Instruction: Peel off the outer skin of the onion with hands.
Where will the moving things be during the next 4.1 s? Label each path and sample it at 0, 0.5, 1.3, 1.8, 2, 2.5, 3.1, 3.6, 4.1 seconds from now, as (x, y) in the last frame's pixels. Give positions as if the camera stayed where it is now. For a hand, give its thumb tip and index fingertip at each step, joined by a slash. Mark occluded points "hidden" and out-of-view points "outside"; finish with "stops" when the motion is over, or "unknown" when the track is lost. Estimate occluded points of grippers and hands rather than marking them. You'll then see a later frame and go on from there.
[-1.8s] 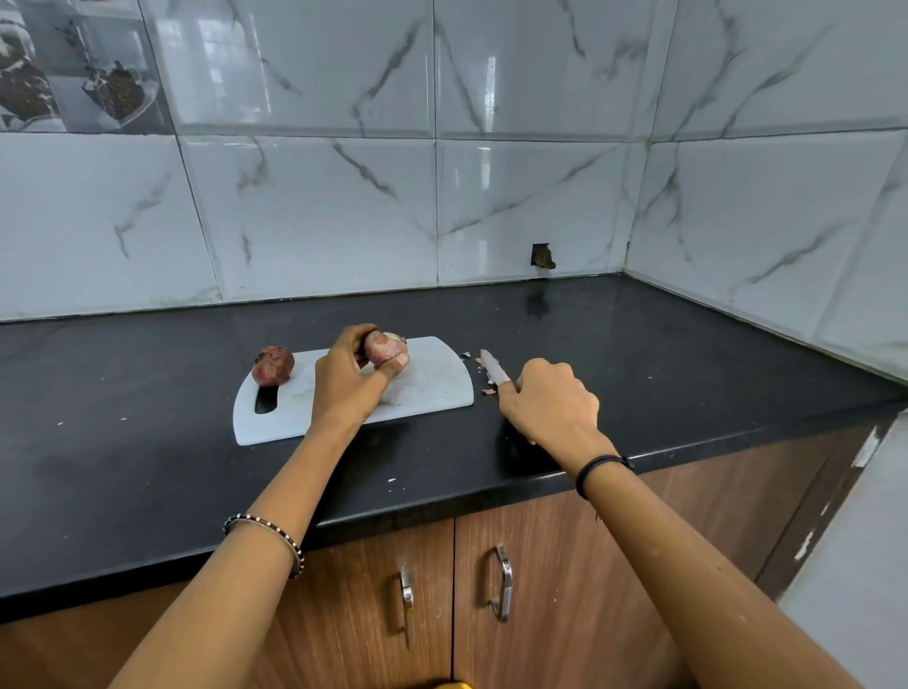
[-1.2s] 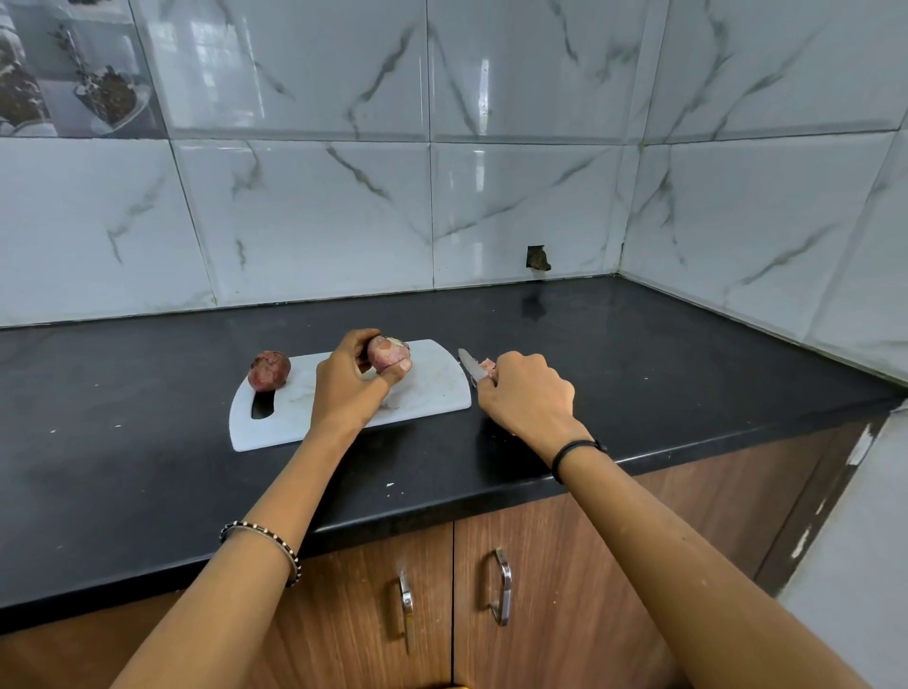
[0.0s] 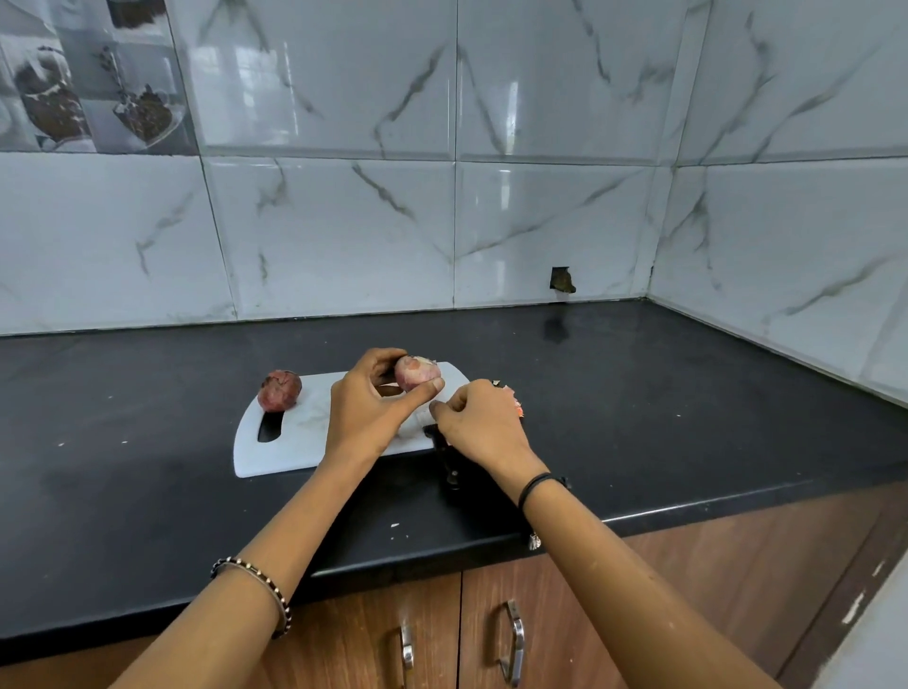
red onion: (416, 374) (511, 371) (509, 374) (505, 367) (500, 368) (501, 363) (498, 343) stops
left hand: (439, 384)/(409, 355) (526, 396)/(505, 354) (525, 395)/(519, 351) (522, 388)/(509, 345) (519, 390)/(506, 346) (515, 383)/(505, 340) (488, 324)/(507, 341) stops
right hand: (441, 405)/(460, 436) (544, 331)/(532, 372) (540, 348)/(538, 353) (542, 349)/(543, 380) (517, 343)/(520, 362) (531, 348)/(537, 364) (495, 356)/(522, 341) (484, 376)/(515, 348) (489, 376)/(515, 369)

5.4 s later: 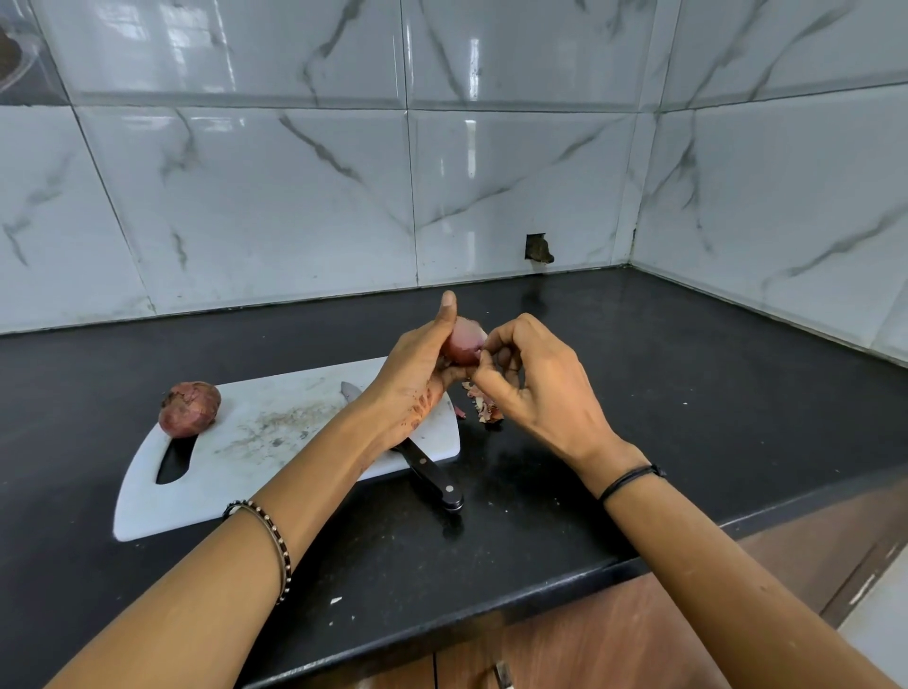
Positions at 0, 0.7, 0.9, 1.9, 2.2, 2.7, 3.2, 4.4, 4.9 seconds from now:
left hand: (451, 297)/(483, 332) (429, 287)/(471, 333) (422, 287)/(462, 333) (456, 301)/(485, 333) (464, 304)/(489, 340) (470, 306)/(491, 346) (448, 293)/(482, 333) (458, 295)/(481, 338) (475, 306)/(486, 359)
right hand: (475, 361)/(487, 353) (478, 379)/(496, 376) (492, 361)/(511, 363) (476, 342)/(489, 322) (478, 338)/(490, 333) (520, 306)/(528, 318) (473, 340)/(478, 314) (479, 347)/(478, 332) (472, 363)/(487, 355)

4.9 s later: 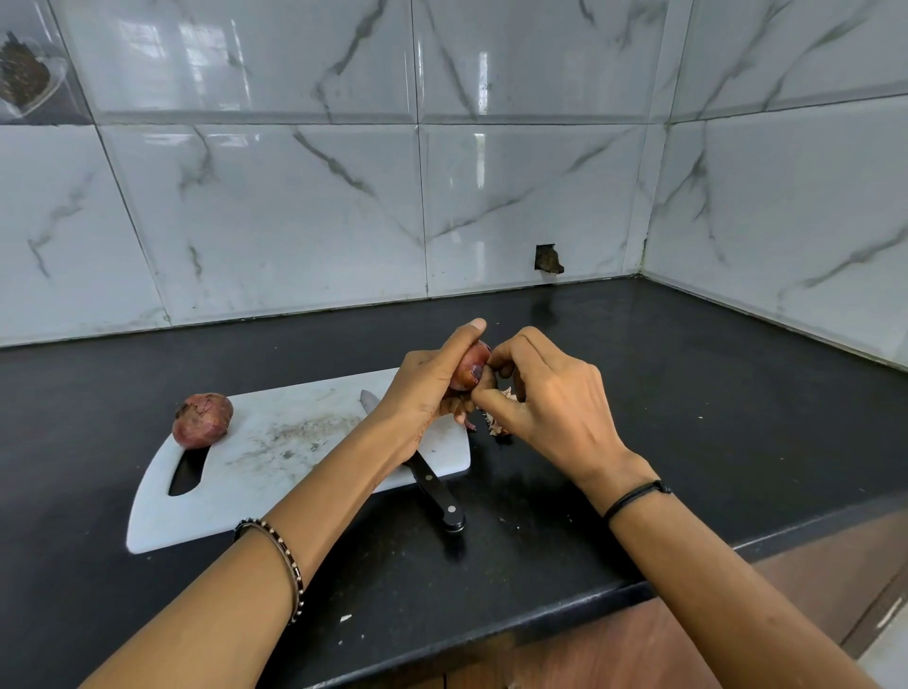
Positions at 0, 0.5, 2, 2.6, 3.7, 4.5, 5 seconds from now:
red onion: (470, 365) (463, 364) (460, 360) (466, 362) (458, 363) (459, 362) (455, 352)
left hand: (486, 319)/(496, 372) (474, 323)/(482, 370) (463, 328)/(480, 351) (474, 327)/(486, 361) (467, 323)/(484, 360) (478, 320)/(489, 375) (460, 321)/(475, 370)
right hand: (483, 376)/(497, 368) (483, 371)/(487, 355) (506, 361)/(518, 357) (494, 358)/(504, 364) (484, 383)/(477, 348) (480, 376)/(485, 360) (509, 355)/(502, 347)

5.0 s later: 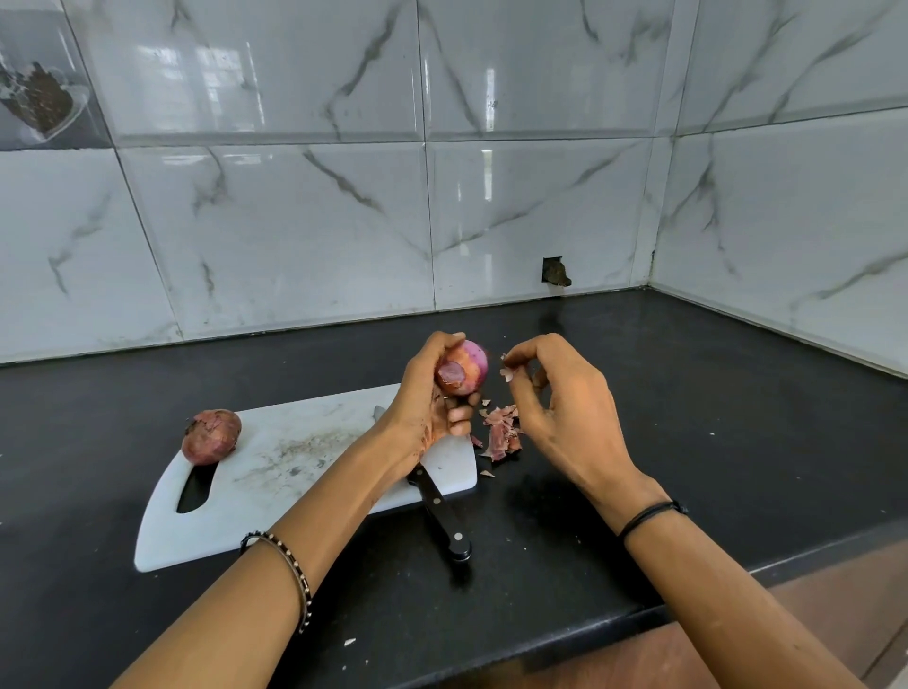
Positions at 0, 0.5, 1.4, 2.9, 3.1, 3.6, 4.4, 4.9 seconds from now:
red onion: (461, 368) (464, 373) (463, 380) (465, 383) (466, 398) (463, 401) (444, 381) (474, 399)
left hand: (466, 337)/(481, 386) (460, 349)/(482, 384) (477, 338)/(479, 388) (478, 342)/(490, 397) (479, 356)/(479, 397) (474, 368)/(474, 397) (452, 345)/(466, 396) (485, 350)/(491, 416)
right hand: (515, 372)/(508, 364) (504, 371)/(502, 370) (466, 397)/(489, 371) (456, 405)/(499, 363) (445, 421)/(475, 377) (444, 435)/(475, 395) (474, 385)/(490, 389) (495, 352)/(503, 346)

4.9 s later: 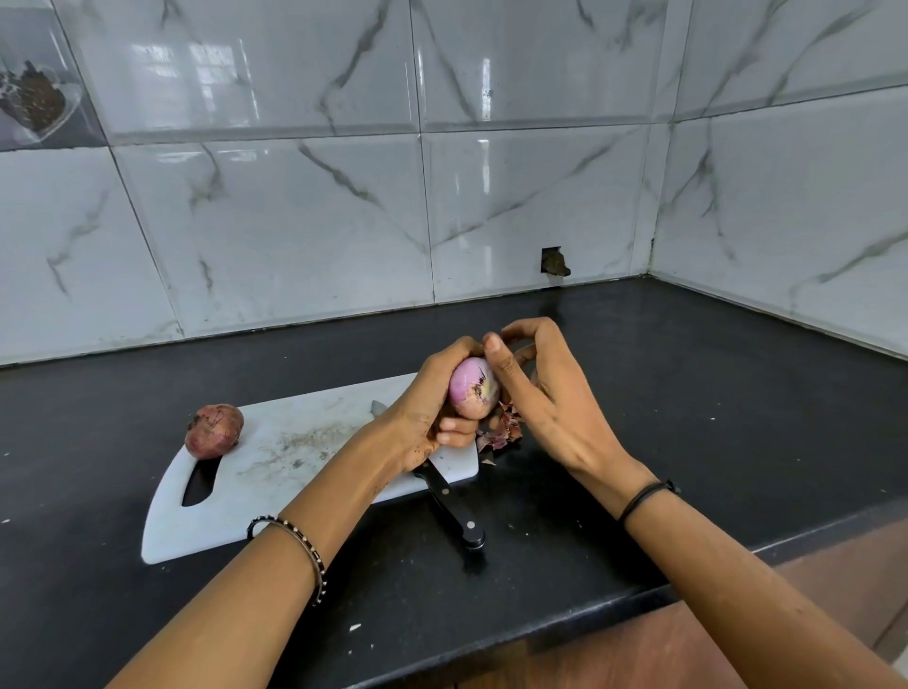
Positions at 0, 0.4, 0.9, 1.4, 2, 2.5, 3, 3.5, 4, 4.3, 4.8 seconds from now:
red onion: (474, 388) (470, 400) (469, 398) (465, 394) (467, 379) (470, 377) (462, 367) (450, 359) (447, 361) (456, 356) (466, 358)
left hand: (484, 339)/(491, 404) (485, 362)/(478, 410) (484, 367)/(484, 416) (481, 363)/(482, 405) (477, 339)/(477, 394) (481, 337)/(471, 388) (471, 325)/(468, 379) (447, 308)/(467, 378) (442, 313)/(471, 372) (443, 306)/(477, 368) (462, 306)/(483, 383)
right hand: (494, 340)/(501, 335) (466, 377)/(472, 365) (451, 409)/(477, 372) (449, 438)/(465, 370) (458, 400)/(482, 361) (453, 406)/(489, 381) (475, 370)/(480, 363) (476, 378)/(477, 380) (500, 360)/(502, 364) (495, 367)/(497, 370) (487, 367)/(492, 373)

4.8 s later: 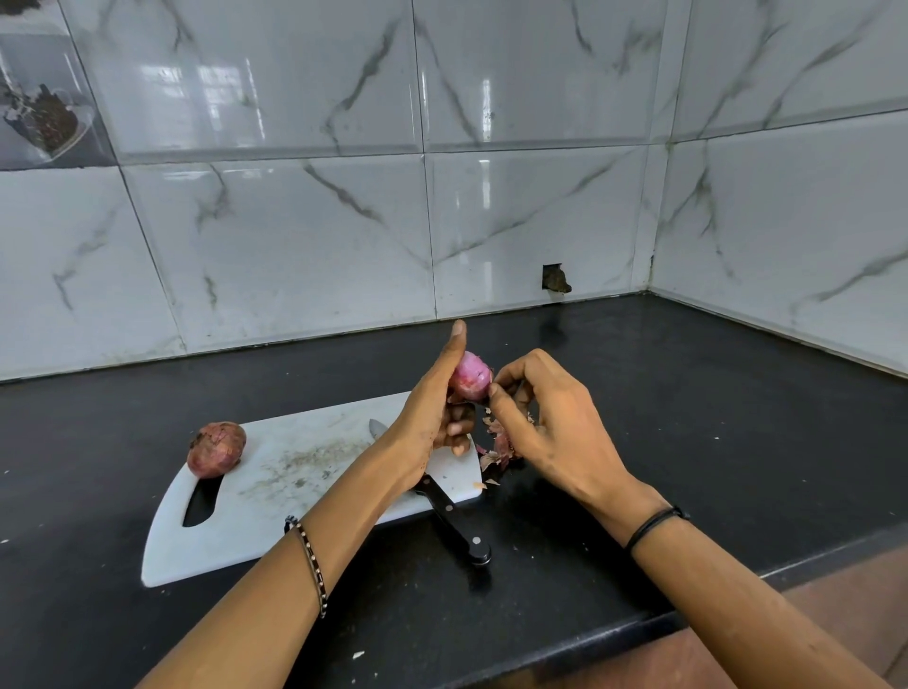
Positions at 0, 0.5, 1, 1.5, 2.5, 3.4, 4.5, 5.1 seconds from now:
red onion: (470, 376) (458, 374) (477, 389) (486, 402) hidden (478, 397) (484, 379) (475, 390)
left hand: (466, 325)/(486, 402) (447, 323)/(491, 386) (482, 337)/(502, 399) (489, 344)/(497, 430) (463, 369)/(475, 420) (468, 335)/(498, 416) (484, 346)/(508, 403) (481, 339)/(484, 405)
right hand: (491, 386)/(496, 391) (504, 396)/(514, 393) (487, 375)/(488, 365) (511, 359)/(515, 384) (455, 313)/(435, 366) (480, 341)/(468, 374) (523, 331)/(483, 359) (459, 419)/(477, 373)

